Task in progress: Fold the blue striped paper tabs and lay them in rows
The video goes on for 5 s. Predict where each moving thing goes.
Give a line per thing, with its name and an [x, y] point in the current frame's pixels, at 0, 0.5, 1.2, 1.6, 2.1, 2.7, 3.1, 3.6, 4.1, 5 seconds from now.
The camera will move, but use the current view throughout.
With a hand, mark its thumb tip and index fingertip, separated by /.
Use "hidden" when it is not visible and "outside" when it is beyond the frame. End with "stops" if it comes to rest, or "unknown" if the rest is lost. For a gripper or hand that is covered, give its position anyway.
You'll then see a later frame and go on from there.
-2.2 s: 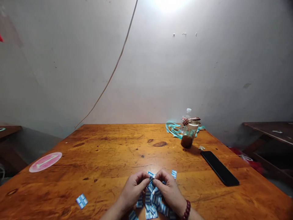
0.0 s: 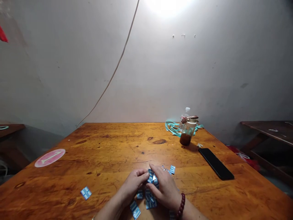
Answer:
blue striped paper tab: [151, 175] [140, 159] [138, 170] [145, 180] [147, 183] [144, 180] [146, 183] [146, 182] [147, 178] [147, 174]
blue striped paper tab: hidden hidden [152, 176] [147, 179] hidden hidden hidden hidden hidden hidden
left hand: [151, 173]/[153, 178] [140, 159]/[141, 161] [139, 168]/[139, 171] [147, 176]/[147, 183] [148, 179]/[148, 185] [145, 174]/[147, 176] [147, 176]/[148, 179] [146, 178]/[147, 181] [146, 174]/[147, 176] [137, 167]/[138, 166]
right hand: [150, 185]/[149, 166] [168, 159]/[166, 157] [157, 172]/[154, 172] [150, 176]/[148, 178] [151, 178]/[149, 174] [149, 176]/[150, 176] [150, 180]/[148, 177] [146, 184]/[146, 174] [148, 174]/[151, 177] [149, 170]/[150, 172]

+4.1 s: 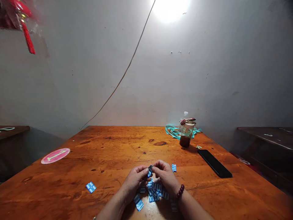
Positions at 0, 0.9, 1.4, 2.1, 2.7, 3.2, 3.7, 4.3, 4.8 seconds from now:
blue striped paper tab: [150, 170] [150, 168] [135, 173] stops
left hand: [149, 168]/[150, 171] [141, 161]/[141, 161] [126, 156]/[125, 153] [128, 157]/[128, 154] [129, 158]/[129, 156] [130, 158]/[130, 156] [133, 160]/[135, 159] [139, 174]/[136, 162] [137, 173]/[136, 165]
right hand: [151, 168]/[153, 170] [152, 165]/[153, 167] [138, 169]/[136, 170] [140, 169]/[137, 168] [139, 168]/[137, 169] [153, 160]/[151, 161] [157, 175]/[157, 182] [163, 167]/[163, 174] [163, 167]/[164, 174]

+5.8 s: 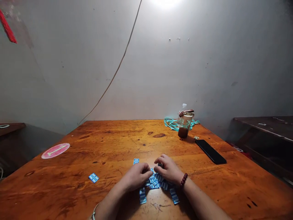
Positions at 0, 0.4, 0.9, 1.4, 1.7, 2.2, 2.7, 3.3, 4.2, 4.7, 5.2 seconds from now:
blue striped paper tab: hidden [151, 173] [152, 161] [150, 160] [141, 154] [142, 155] [142, 154] [143, 156] [144, 157] stops
left hand: [151, 172]/[149, 176] [145, 162]/[145, 166] [150, 163]/[150, 166] [150, 159]/[150, 161] [142, 153]/[142, 155] [144, 155]/[143, 156] [144, 155]/[143, 154] [145, 157]/[145, 156] [145, 157]/[146, 158] stops
right hand: [157, 167]/[156, 166] [153, 174]/[153, 172] [152, 164]/[155, 166] [154, 161]/[156, 166] [163, 163]/[162, 164] [162, 171]/[161, 171] [160, 165]/[163, 170] [164, 163]/[164, 164] [159, 163]/[161, 164] [159, 164]/[159, 164] [171, 179]/[169, 171]

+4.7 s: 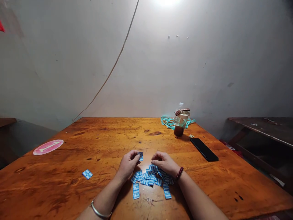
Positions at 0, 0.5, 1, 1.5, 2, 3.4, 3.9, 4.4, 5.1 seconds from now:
right hand: [153, 161]/[154, 161] [165, 175]/[163, 168] [167, 163]/[165, 159] [166, 166]/[165, 166] [167, 172]/[165, 165] [153, 184]/[150, 175] [155, 166]/[153, 169] [156, 163]/[151, 164] [169, 166]/[166, 162]

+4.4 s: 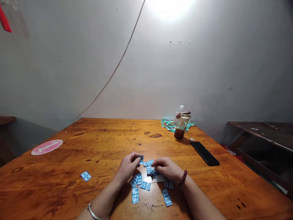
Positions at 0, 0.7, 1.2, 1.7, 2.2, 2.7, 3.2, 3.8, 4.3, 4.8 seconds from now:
paper tab with pale back: [160, 178] [160, 178] [160, 178] [160, 178] [160, 178] [160, 178] [160, 178] [160, 178] [156, 190] [155, 193]
right hand: [156, 167]/[151, 167] [169, 170]/[166, 166] [171, 172]/[169, 166] [176, 156]/[174, 156] [161, 174]/[157, 176] [164, 175]/[163, 174] [166, 174]/[160, 175] [166, 177]/[165, 174] [156, 196]/[158, 188] [157, 183]/[155, 187]

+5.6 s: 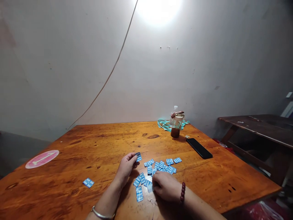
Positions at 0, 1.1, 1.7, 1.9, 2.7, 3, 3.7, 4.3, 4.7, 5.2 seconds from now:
paper tab with pale back: [150, 187] [150, 168] [143, 164] [141, 163] hidden hidden hidden hidden hidden hidden
blue striped paper tab: [138, 181] [138, 181] [138, 181] [138, 181] [138, 181] [138, 181] [137, 183] [139, 174] [142, 162] [144, 159]
left hand: [139, 156]/[139, 157] [137, 154]/[137, 156] [143, 159]/[142, 160] [141, 159]/[141, 161] [145, 159]/[146, 159] [144, 159]/[146, 160] [134, 152]/[135, 152] [138, 155]/[139, 155] [139, 156]/[140, 156] [142, 156]/[143, 157]
right hand: [157, 186]/[155, 188] [152, 171]/[151, 171] [142, 162]/[143, 166] [141, 161]/[142, 166] [143, 161]/[145, 166] [145, 159]/[145, 160] [142, 175]/[138, 171] [144, 173]/[142, 175] [143, 161]/[142, 168] [145, 157]/[143, 166]

